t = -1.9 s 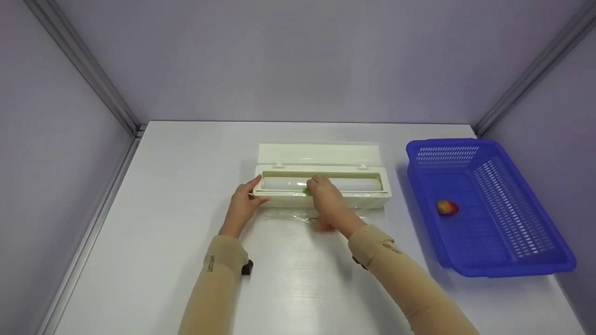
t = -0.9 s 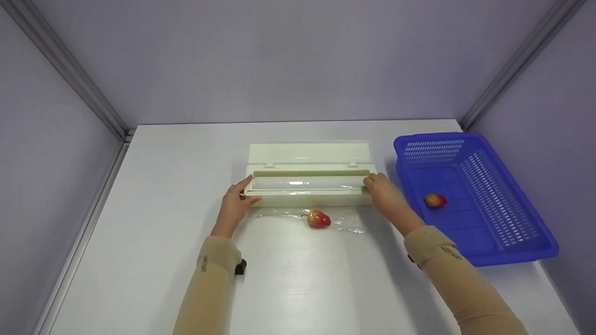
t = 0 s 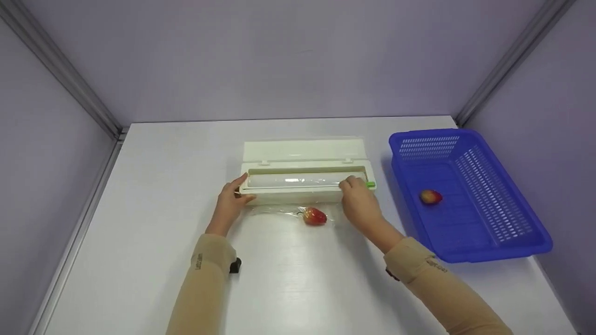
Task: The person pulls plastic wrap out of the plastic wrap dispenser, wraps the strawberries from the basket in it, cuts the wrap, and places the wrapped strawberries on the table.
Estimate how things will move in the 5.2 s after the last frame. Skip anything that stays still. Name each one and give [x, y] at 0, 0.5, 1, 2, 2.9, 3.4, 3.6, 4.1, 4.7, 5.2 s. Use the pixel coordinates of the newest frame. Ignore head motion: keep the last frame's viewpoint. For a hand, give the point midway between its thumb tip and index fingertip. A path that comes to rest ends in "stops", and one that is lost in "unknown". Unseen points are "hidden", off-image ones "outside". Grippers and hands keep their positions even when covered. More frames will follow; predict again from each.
red and yellow strawberry: [315, 217] [310, 216] [312, 216] [314, 222] [311, 221] [309, 220] [304, 224] [301, 225] [298, 223] [309, 231]
clear plastic wrap sheet: [301, 211] [300, 211] [303, 214] [306, 218] [304, 209] [303, 218] [300, 222] [298, 222] [309, 217] [308, 229]
left hand: [253, 183] [252, 183] [243, 182] [286, 216] [294, 211] [290, 212] [292, 212] [299, 225] stops
right hand: [347, 190] [313, 215] [316, 215] [317, 213] [313, 208] [310, 218] [305, 221] [305, 222] [316, 228] [317, 225]

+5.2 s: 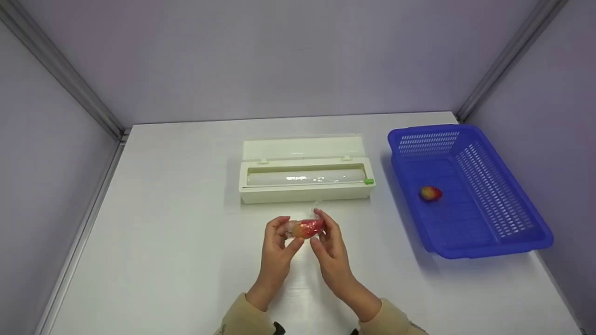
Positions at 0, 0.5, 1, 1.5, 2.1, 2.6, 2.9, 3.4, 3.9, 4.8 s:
red and yellow strawberry: [306, 228] [307, 226] [305, 230] [300, 225] [269, 229] [236, 225] [219, 221] [212, 214] [210, 211] [205, 210]
clear plastic wrap sheet: [305, 226] [304, 225] [304, 228] [298, 222] [268, 226] [235, 224] [218, 219] [212, 213] [210, 210] [205, 210]
left hand: [299, 225] [299, 221] [300, 223] [288, 222] [267, 225] [231, 223] [213, 220] [208, 214] [208, 211] [203, 209]
right hand: [314, 222] [314, 225] [312, 225] [302, 222] [276, 226] [246, 221] [230, 221] [223, 221] [218, 221] [227, 219]

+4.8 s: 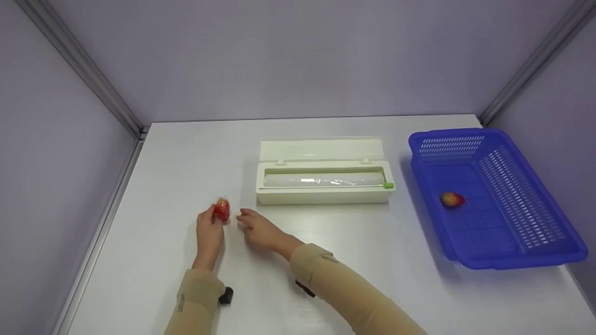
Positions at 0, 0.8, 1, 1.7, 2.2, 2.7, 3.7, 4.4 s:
clear plastic wrap sheet: hidden hidden hidden hidden [326, 182] [325, 178] [325, 172] [326, 163]
left hand: [219, 209] [227, 205] [238, 203] [288, 185] [289, 180] [286, 176] [279, 167] [273, 154]
right hand: [244, 220] [272, 224] [298, 221] [365, 183] [365, 179] [366, 173] [371, 162] [381, 151]

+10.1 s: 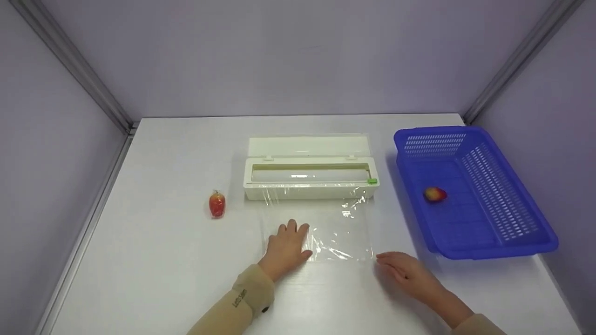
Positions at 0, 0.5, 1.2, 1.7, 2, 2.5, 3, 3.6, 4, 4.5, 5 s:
red and yellow strawberry: [435, 195] [435, 195] [430, 194] [430, 200] [433, 204] [417, 171] [324, 216] [314, 230] stops
clear plastic wrap sheet: [316, 227] [316, 227] [316, 227] [316, 227] [316, 227] [316, 227] [316, 227] [316, 227] [314, 222] [313, 217] [312, 216]
left hand: [310, 236] [311, 237] [312, 237] [312, 237] [312, 237] [311, 241] [309, 244] [310, 250] [307, 243] [308, 233] [302, 234]
right hand: [381, 259] [451, 190] [427, 198] [426, 200] [427, 201] [408, 168] [322, 213] [313, 226] [312, 232] [310, 233] [314, 227]

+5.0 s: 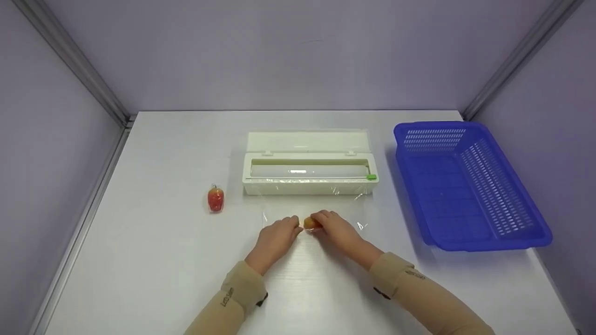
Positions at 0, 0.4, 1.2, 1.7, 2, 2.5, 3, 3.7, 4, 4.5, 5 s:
red and yellow strawberry: [312, 223] [313, 221] [313, 221] [314, 220] [316, 221] [316, 223] [316, 223] [317, 220] [317, 218] [313, 217] [314, 211]
left hand: [300, 230] [277, 227] [268, 204] [314, 216] [317, 217] [319, 219] [319, 217] [319, 214] [319, 211] [313, 208] [297, 209]
right hand: [313, 222] [312, 218] [314, 214] [315, 211] [321, 214] [355, 220] [359, 215] [363, 209] [332, 214] [319, 214] [319, 211]

